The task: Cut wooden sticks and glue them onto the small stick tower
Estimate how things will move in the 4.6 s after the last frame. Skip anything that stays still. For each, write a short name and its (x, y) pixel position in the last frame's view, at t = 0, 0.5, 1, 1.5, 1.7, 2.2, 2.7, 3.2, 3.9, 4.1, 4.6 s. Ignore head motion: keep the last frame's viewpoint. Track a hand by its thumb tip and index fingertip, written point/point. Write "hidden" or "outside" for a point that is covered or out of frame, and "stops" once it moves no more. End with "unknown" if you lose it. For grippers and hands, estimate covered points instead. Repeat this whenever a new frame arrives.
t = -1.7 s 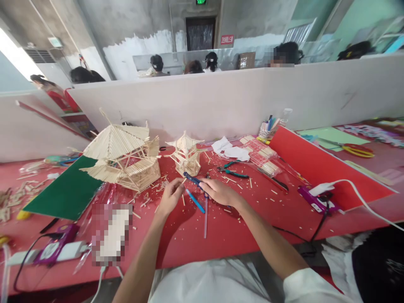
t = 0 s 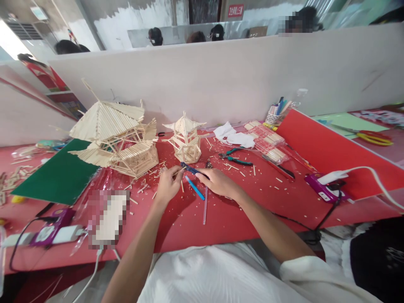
short wooden stick: (181, 171) (181, 171) (179, 169) (172, 163) (174, 163) (177, 164) (180, 165) stops
left hand: (184, 170)/(185, 176) (183, 170)/(184, 177) (183, 168)/(184, 174) (176, 163)/(176, 164) (176, 163)/(174, 164) (180, 164)/(176, 167) (184, 166)/(179, 167) (185, 167)/(186, 164) (185, 168)/(186, 160) stops
right hand: (196, 174)/(190, 175) (195, 174)/(194, 179) (196, 170)/(194, 176) (199, 166)/(199, 177) (198, 167)/(198, 177) (196, 170)/(196, 178) (197, 168)/(192, 172) stops

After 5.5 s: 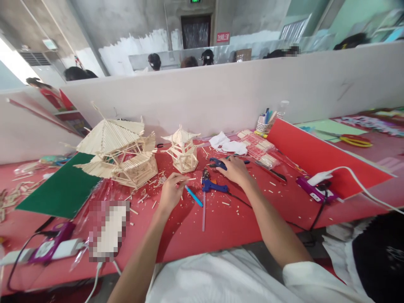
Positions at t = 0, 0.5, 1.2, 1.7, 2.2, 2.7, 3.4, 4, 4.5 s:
short wooden stick: (187, 180) (188, 179) (189, 174) (189, 174) (188, 175) (187, 175) (187, 165) (186, 160) (187, 159)
left hand: (186, 181)/(189, 181) (185, 181)/(188, 176) (184, 178)/(183, 174) (184, 177)/(178, 171) (180, 176)/(176, 174) (179, 177)/(174, 174) (192, 163)/(193, 166) (188, 157)/(191, 162) (189, 156)/(193, 160)
right hand: (218, 167)/(220, 161) (203, 174)/(199, 169) (199, 172)/(199, 173) (199, 173)/(197, 174) (199, 175)/(198, 175) (196, 174)/(196, 177) (198, 166)/(196, 169) (194, 160)/(191, 152) (197, 161)/(191, 154)

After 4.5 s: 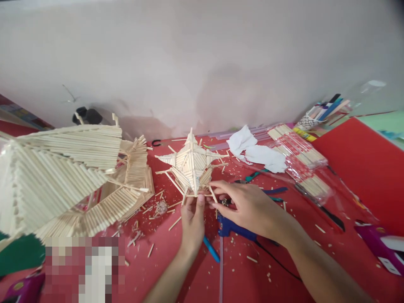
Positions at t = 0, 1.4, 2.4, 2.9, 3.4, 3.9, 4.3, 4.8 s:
left hand: (203, 195)/(207, 194) (202, 194)/(206, 193) (201, 194)/(205, 193) (202, 194)/(206, 193) (201, 193)/(205, 193) (201, 193)/(206, 192) (202, 198)/(203, 193) (200, 203)/(197, 203)
right hand: (216, 203)/(206, 188) (218, 203)/(207, 187) (218, 203)/(206, 187) (217, 203)/(206, 188) (217, 203)/(205, 189) (216, 202)/(207, 193) (214, 205)/(204, 186) (249, 187)/(247, 186)

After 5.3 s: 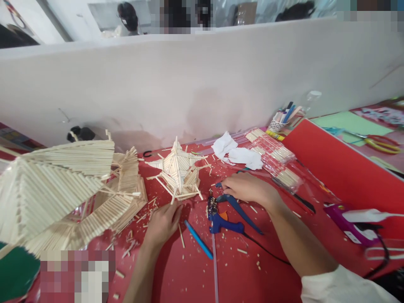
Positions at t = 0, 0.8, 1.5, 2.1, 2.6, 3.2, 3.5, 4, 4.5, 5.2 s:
blue hot glue gun: (217, 221) (215, 217) (213, 216) (216, 220) (226, 229) (220, 216) (212, 221) (206, 210) stops
short wooden stick: (177, 202) (178, 204) (184, 199) (184, 197) (185, 197) (182, 210) (175, 204) (171, 205) (171, 205) hidden
left hand: (180, 209)/(182, 208) (180, 212)/(185, 212) (181, 204)/(185, 205) (184, 201)/(182, 195) (185, 196)/(186, 195) (184, 201)/(186, 200) (185, 203)/(184, 203) (175, 203)/(175, 204) (174, 202)/(175, 203) unknown
right hand: (227, 189)/(229, 195) (219, 227)/(222, 213) (221, 221)/(220, 222) (229, 225)/(224, 225) (242, 236)/(239, 232) (219, 224)/(216, 222) (201, 226)/(201, 230) (199, 215)/(200, 220) (199, 214)/(203, 227) (199, 217)/(200, 221)

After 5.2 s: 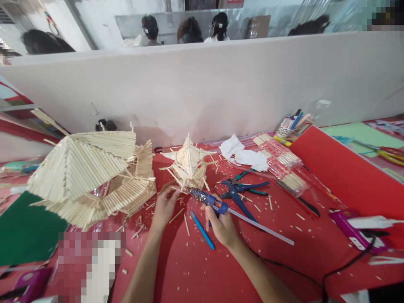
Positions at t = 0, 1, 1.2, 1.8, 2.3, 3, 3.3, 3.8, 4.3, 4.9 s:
blue hot glue gun: (212, 201) (223, 215) (224, 222) (220, 209) (226, 202) (226, 201) (228, 203) (227, 197) (244, 189) (262, 177)
short wooden stick: hidden (190, 194) (190, 195) (190, 191) (193, 187) (195, 187) (194, 187) (195, 187) (194, 188) (195, 193)
right hand: (205, 205)/(206, 210) (218, 218)/(216, 214) (217, 224)/(218, 215) (219, 211)/(218, 206) (225, 205)/(225, 202) (227, 203)/(227, 206) (229, 205)/(228, 207) (226, 201)/(226, 200) (236, 195)/(230, 199) (255, 186)/(257, 191)

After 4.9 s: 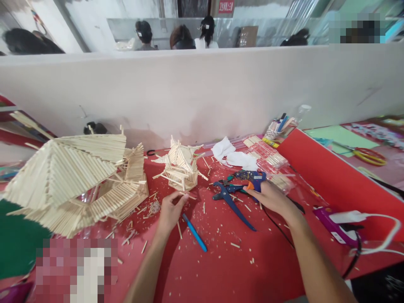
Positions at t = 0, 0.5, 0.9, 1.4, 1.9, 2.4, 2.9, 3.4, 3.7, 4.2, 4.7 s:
blue hot glue gun: (251, 178) (237, 172) (233, 172) (232, 172) (231, 172) (237, 169) stops
short wooden stick: (187, 195) (191, 185) stops
left hand: (189, 194)/(190, 198) (192, 185)/(192, 185) (194, 184)/(192, 183) (193, 183)/(192, 181) (193, 181)/(193, 181) (195, 182)/(193, 180) (197, 181)/(193, 179) (198, 181)/(193, 179) (198, 182)/(197, 183) stops
right hand: (245, 187)/(247, 191) (238, 182)/(244, 180) (233, 181)/(237, 178) (232, 181)/(236, 178) (228, 175)/(233, 173) (208, 183)/(199, 172) (206, 181)/(199, 175) (206, 182)/(199, 175) (205, 184)/(199, 177) (205, 185)/(200, 178) (207, 185)/(205, 175)

